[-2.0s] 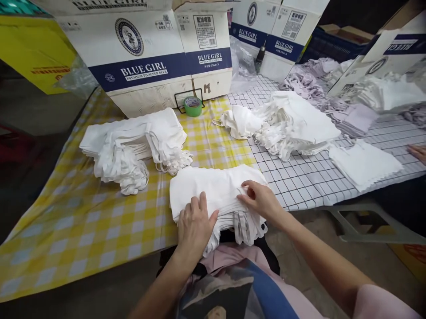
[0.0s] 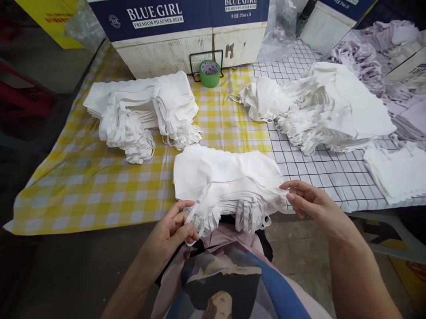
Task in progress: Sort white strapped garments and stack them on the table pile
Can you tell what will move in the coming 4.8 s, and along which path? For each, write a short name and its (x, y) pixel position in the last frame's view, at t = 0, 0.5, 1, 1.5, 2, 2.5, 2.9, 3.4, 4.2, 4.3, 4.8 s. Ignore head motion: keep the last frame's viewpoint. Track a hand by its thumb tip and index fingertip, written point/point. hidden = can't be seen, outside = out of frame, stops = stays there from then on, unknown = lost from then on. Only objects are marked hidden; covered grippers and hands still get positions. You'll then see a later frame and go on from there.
white strapped camisole: (225, 175) (223, 174) (221, 176) (223, 177) (222, 176) (223, 176) (222, 176) (223, 175) (217, 161) (213, 157) (123, 126)
left hand: (194, 221)/(195, 205) (189, 222)/(191, 207) (173, 168)/(172, 170) (175, 160)/(173, 156) (177, 157)/(176, 158) (174, 156)/(176, 153) (179, 158)/(174, 153) (177, 157)/(179, 165) (146, 150)/(155, 161) (130, 147)/(142, 159) outside
right hand: (289, 194)/(282, 189) (294, 196)/(282, 192) (272, 151)/(275, 162) (258, 148)/(255, 151) (259, 149)/(258, 150) (256, 146)/(255, 148) (258, 142)/(260, 151) (256, 145)/(260, 152) (271, 122)/(270, 129) (273, 115)/(271, 121) (204, 70)/(203, 76)

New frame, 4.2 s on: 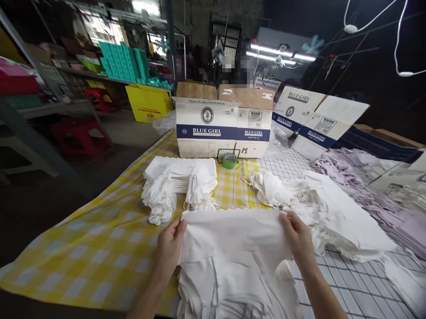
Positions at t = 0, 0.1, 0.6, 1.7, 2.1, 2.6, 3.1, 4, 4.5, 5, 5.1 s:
white strapped camisole: (234, 241) (232, 236) (184, 201) (184, 171) (184, 166) stops
white strapped camisole: hidden hidden (221, 238) (221, 238) (221, 238) (221, 238) (228, 254) (229, 256) (236, 260) stops
left hand: (187, 220)/(187, 230) (180, 217)/(181, 226) (107, 188)/(111, 197) (156, 155)/(152, 150) (197, 222)/(199, 215) (225, 294)/(231, 271) (220, 286)/(219, 269) (218, 254)/(216, 255) (205, 317)/(209, 306) outside outside
right hand: (282, 217)/(281, 221) (283, 213)/(282, 216) (242, 183)/(240, 184) (215, 162)/(217, 158) (261, 207)/(258, 209) (271, 282)/(268, 272) (273, 270)/(265, 270) (271, 253)/(266, 258) (304, 294)/(296, 290) outside outside

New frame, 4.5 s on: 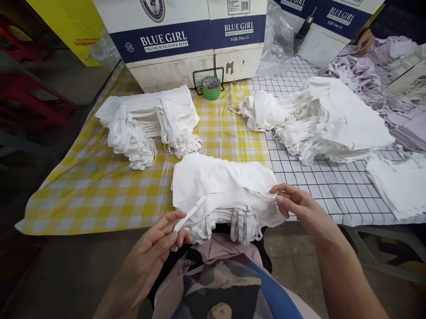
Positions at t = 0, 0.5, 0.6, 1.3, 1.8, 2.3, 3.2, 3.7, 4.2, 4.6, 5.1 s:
white strapped camisole: (224, 184) (225, 185) (226, 185) (220, 183) (220, 182) (221, 185) (221, 181) (213, 167) (146, 136) (125, 106) (144, 109)
left hand: (177, 230)/(184, 222) (184, 247)/(190, 232) (185, 247)/(190, 231) (184, 244)/(190, 230) (166, 211)/(165, 202) (179, 169)/(175, 171) (174, 169)/(172, 170) (136, 162)/(143, 162) outside/(27, 135) (2, 75)/(28, 92) (89, 97)/(90, 92)
right hand: (278, 196)/(271, 195) (298, 213)/(290, 210) (298, 214)/(290, 211) (293, 214)/(285, 213) (282, 218)/(273, 217) (257, 160)/(266, 169) (264, 151)/(263, 157) (264, 132)/(263, 139) (203, 78)/(208, 96) (160, 61)/(167, 76) (175, 87)/(176, 92)

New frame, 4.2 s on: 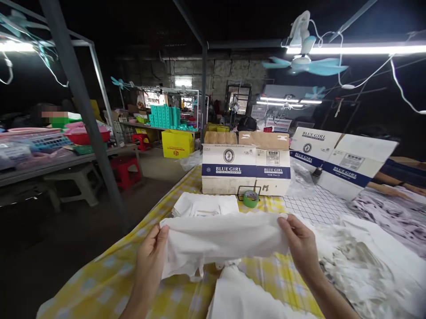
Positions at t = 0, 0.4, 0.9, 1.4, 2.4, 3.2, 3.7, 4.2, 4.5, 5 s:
white strapped camisole: (224, 241) (207, 206) (207, 203) stops
white strapped camisole: (250, 299) (250, 299) (250, 299) (250, 299) (250, 299) outside outside outside outside outside
left hand: (170, 228)/(172, 225) (172, 187)/(172, 192) (184, 191)/(185, 188) (189, 192)/(187, 190) outside/(254, 288) outside outside outside outside outside
right hand: (280, 221)/(281, 230) (242, 192)/(241, 198) (235, 196)/(234, 198) (235, 194)/(234, 196) outside outside outside outside outside outside

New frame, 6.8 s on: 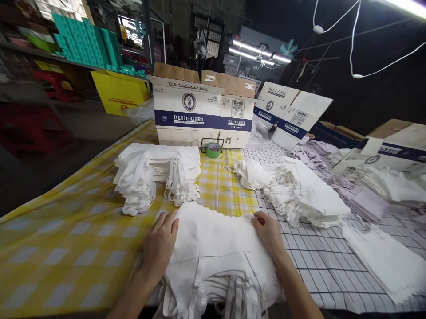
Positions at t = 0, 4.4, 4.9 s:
white strapped camisole: (216, 239) (117, 244) (145, 163)
left hand: (177, 219)/(176, 210) (14, 196)/(31, 193) (73, 138)/(79, 149)

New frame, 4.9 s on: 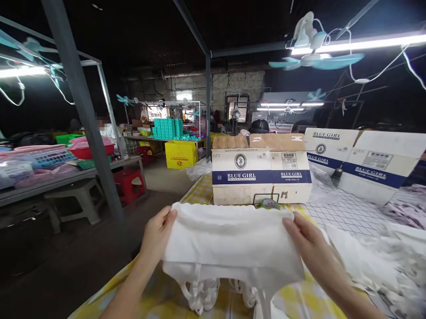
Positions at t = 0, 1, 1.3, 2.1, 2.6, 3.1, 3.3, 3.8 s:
white strapped camisole: (232, 241) (223, 217) (226, 216) stops
left hand: (176, 211)/(176, 219) (194, 208)/(196, 209) (213, 217)/(215, 211) outside outside outside outside outside
right hand: (285, 219)/(291, 233) (254, 208)/(255, 210) (261, 213)/(264, 210) outside unknown

